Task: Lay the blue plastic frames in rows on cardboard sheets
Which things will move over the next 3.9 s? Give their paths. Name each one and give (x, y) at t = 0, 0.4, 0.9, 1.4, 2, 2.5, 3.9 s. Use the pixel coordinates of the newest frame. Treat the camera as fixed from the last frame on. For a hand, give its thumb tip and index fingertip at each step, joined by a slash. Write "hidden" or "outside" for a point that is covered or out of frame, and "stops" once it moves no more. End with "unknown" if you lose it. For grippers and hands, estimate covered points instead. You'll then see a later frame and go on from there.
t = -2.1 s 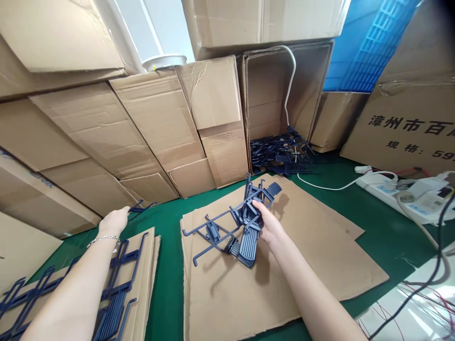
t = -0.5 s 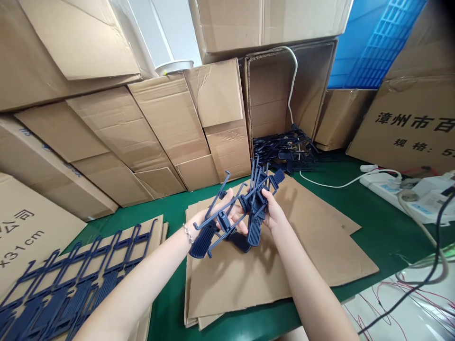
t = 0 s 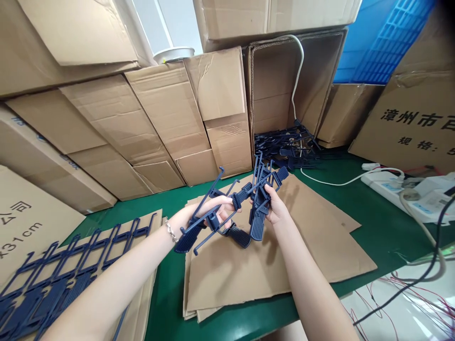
bunch of blue plastic frames: (260, 197) (265, 197) (253, 205) (257, 201) (278, 175) (275, 166) (217, 166)
blue plastic frame: (200, 216) (209, 197) (230, 197) (236, 197) hidden hidden hidden
left hand: (233, 200)/(237, 215) (219, 168)/(225, 182) (241, 169)/(257, 183) (254, 173)/(258, 189) (271, 184)/(263, 167) (274, 186)/(262, 173) (223, 176)/(219, 175)
right hand: (262, 186)/(257, 186) (262, 186)/(254, 187) (251, 193)/(247, 197) (262, 192)/(250, 199) (268, 188)/(267, 176) (260, 194)/(274, 170) (218, 209)/(236, 169)

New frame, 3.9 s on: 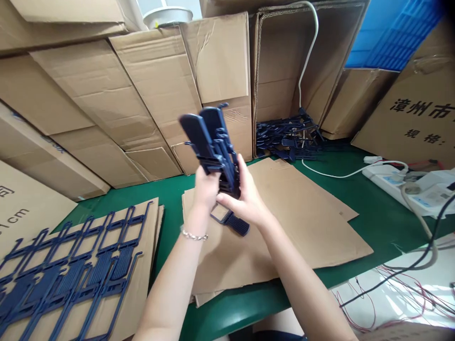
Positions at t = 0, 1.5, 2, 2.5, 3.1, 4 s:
bunch of blue plastic frames: (217, 152) (95, 186) (136, 175) (114, 175) (131, 180) (137, 180)
blue plastic frame: (227, 217) (227, 217) (227, 217) (227, 217) (214, 216) (202, 218)
left hand: (223, 163)/(219, 163) (108, 181)/(107, 184) (144, 174)/(146, 169) (146, 172)/(147, 163) (139, 175)/(136, 160) (144, 177)/(141, 167)
right hand: (218, 198)/(238, 156) outside unknown

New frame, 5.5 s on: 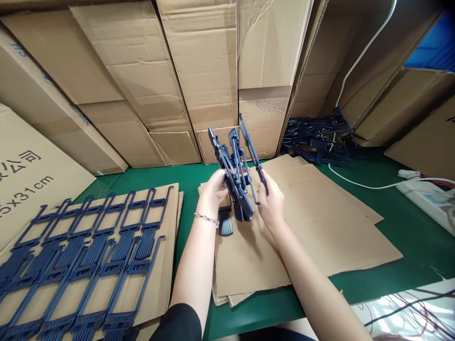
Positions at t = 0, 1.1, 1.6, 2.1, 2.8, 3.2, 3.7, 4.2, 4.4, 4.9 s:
bunch of blue plastic frames: hidden (183, 164) (183, 164) (198, 165) (224, 167) (230, 170) (222, 169) (202, 162) (198, 161) (194, 161)
blue plastic frame: (254, 159) (258, 197) (246, 205) (245, 204) (251, 205) stops
blue plastic frame: hidden hidden hidden hidden (233, 154) (241, 155) (282, 158) (304, 192) (300, 195) (298, 197)
right hand: (262, 184)/(259, 170) (266, 206)/(257, 201) (248, 211)/(247, 207) (243, 207)/(243, 199) (258, 183)/(251, 182) (269, 177)/(266, 171) (318, 167)/(310, 167) (273, 189)/(272, 191) (281, 190)/(277, 185) (293, 198)/(288, 194)

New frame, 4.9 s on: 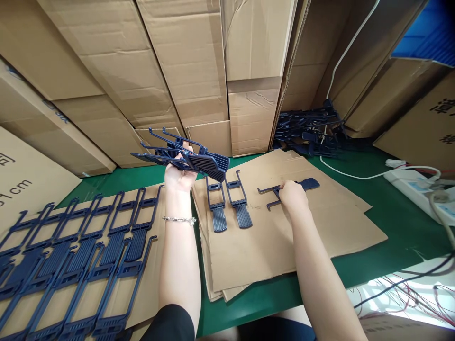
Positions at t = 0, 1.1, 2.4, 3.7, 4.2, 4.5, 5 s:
bunch of blue plastic frames: (183, 158) (184, 159) (226, 163) hidden (182, 161) stops
blue plastic frame: (290, 190) (262, 196) stops
blue plastic frame: hidden hidden (249, 162) (282, 187) (279, 190) stops
left hand: (181, 155)/(182, 142) (185, 156)/(185, 141) (229, 157)/(235, 145) unknown
right hand: (286, 192)/(280, 188) (257, 197)/(261, 185) (258, 172)/(255, 175) (292, 195)/(286, 188) (288, 200)/(281, 192) (286, 198)/(279, 192) (284, 197)/(278, 191)

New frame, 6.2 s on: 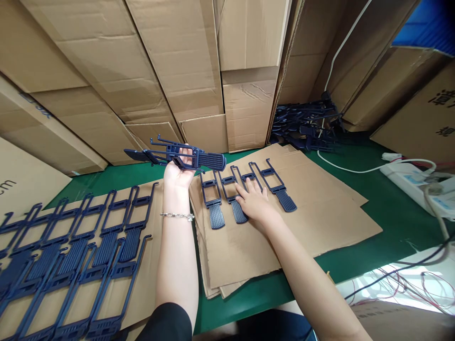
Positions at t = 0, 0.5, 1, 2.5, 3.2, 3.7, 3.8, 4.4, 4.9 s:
bunch of blue plastic frames: (179, 157) (182, 156) (214, 159) (194, 156) (202, 156) (250, 171) (251, 170) hidden hidden
blue plastic frame: hidden hidden (235, 170) (306, 183) (294, 181) stops
blue plastic frame: hidden hidden hidden (215, 158) (219, 161) (258, 175) (258, 175) (320, 163) (321, 181)
blue plastic frame: hidden hidden hidden (174, 151) (183, 149) (236, 160) (237, 161) (219, 165) (211, 160)
left hand: (185, 155)/(182, 141) (187, 155)/(187, 142) (225, 161)/(231, 142) (211, 162)/(215, 140) (219, 163)/(221, 140) (261, 172)/(272, 161) (261, 172)/(273, 163) (249, 172)/(260, 154) (236, 169)/(236, 160)
right hand: (237, 196)/(236, 184) (238, 191)/(240, 177) (243, 174)/(233, 181) (306, 188)/(311, 181) (292, 187)/(293, 177) (272, 185)/(270, 189) (267, 189)/(265, 189) (331, 166)/(318, 166) (315, 183)/(327, 181)

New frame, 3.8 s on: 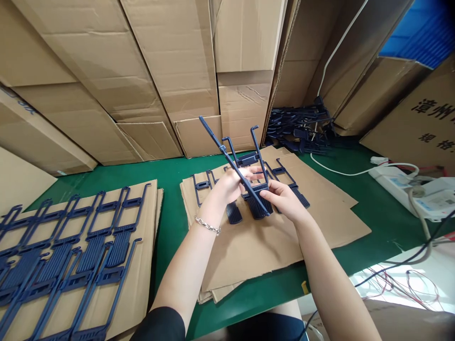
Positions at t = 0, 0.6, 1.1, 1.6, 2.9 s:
blue plastic frame: (253, 177) (313, 166) (314, 183) (308, 182) (303, 183)
blue plastic frame: (232, 163) (214, 167) (205, 162) (213, 164) (255, 182)
left hand: (256, 174)/(268, 166) (244, 174)/(255, 157) (231, 171)/(231, 162) (222, 178)/(227, 168) (230, 188)/(241, 187)
right hand: (261, 192)/(260, 191) (323, 169)/(311, 169) (308, 185)/(320, 184) (305, 183)/(315, 181) (334, 174)/(335, 145)

